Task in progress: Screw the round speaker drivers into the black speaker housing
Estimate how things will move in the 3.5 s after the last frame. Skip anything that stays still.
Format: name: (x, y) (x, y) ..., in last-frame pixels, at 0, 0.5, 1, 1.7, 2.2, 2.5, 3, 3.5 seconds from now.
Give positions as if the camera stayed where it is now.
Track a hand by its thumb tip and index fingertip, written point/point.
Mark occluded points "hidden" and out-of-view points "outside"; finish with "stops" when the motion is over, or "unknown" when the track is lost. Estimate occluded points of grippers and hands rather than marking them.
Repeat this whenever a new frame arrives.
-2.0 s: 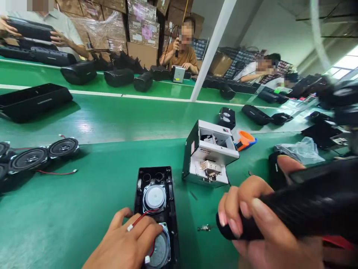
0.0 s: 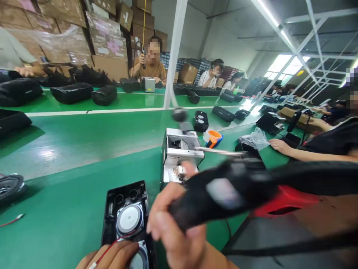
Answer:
black electric screwdriver: (221, 194) (218, 145) (209, 238) (204, 228) (198, 205) (196, 194) (189, 207) (182, 219)
black speaker housing: hidden (137, 231) (141, 236) (141, 238) (137, 238) (138, 239) (137, 239) (128, 200)
round speaker driver: hidden (136, 246) (139, 249) (140, 246) (137, 245) (140, 244) (140, 245) (135, 208)
right hand: (159, 208)/(175, 188) (183, 163)/(199, 143) (177, 236)/(203, 195) (161, 234)/(177, 202) unknown

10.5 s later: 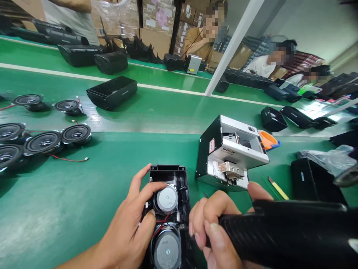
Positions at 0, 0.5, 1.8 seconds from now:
black electric screwdriver: (291, 235) (216, 189) outside
black speaker housing: (168, 220) (164, 230) (164, 205)
round speaker driver: (167, 198) (162, 199) (164, 189)
left hand: (147, 203)/(168, 188) (153, 207)/(168, 187) (147, 187)/(158, 178)
right hand: (219, 213)/(246, 181) (163, 237)/(176, 208) (318, 162)/outside

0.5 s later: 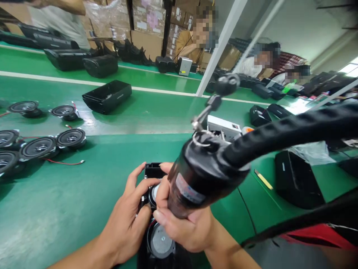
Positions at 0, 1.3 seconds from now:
black electric screwdriver: (199, 178) outside
black speaker housing: (159, 220) (159, 199)
round speaker driver: (157, 194) (158, 185)
left hand: (149, 201)/(162, 183) (142, 184)/(153, 176)
right hand: (156, 221)/(165, 195) (275, 151)/(339, 135)

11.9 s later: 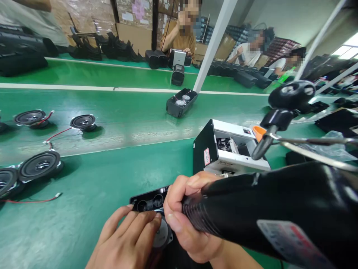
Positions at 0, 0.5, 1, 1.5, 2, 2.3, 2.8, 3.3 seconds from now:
black electric screwdriver: hidden (215, 196) hidden hidden hidden outside (297, 247) (285, 210)
black speaker housing: hidden hidden (165, 216) (165, 219) (168, 228) stops

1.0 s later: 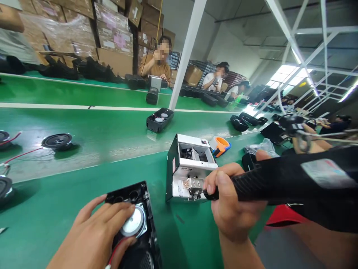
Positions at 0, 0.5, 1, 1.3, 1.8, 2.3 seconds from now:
black electric screwdriver: (294, 178) (275, 172) (219, 244) (201, 220) (202, 211) (205, 192)
black speaker housing: (136, 230) (136, 232) (138, 241) stops
round speaker driver: (132, 221) (131, 220) (125, 224) (124, 222) (124, 221) (129, 220)
left hand: (130, 232)/(136, 214) (129, 227)/(138, 212) (126, 230)/(141, 219) (125, 229)/(141, 218) (126, 229)/(141, 216) (126, 231)/(142, 219)
right hand: (224, 171)/(264, 149) (210, 174)/(233, 158) (188, 234)/(214, 183) (158, 212)/(187, 177) (161, 206)/(184, 179) (144, 212)/(161, 182)

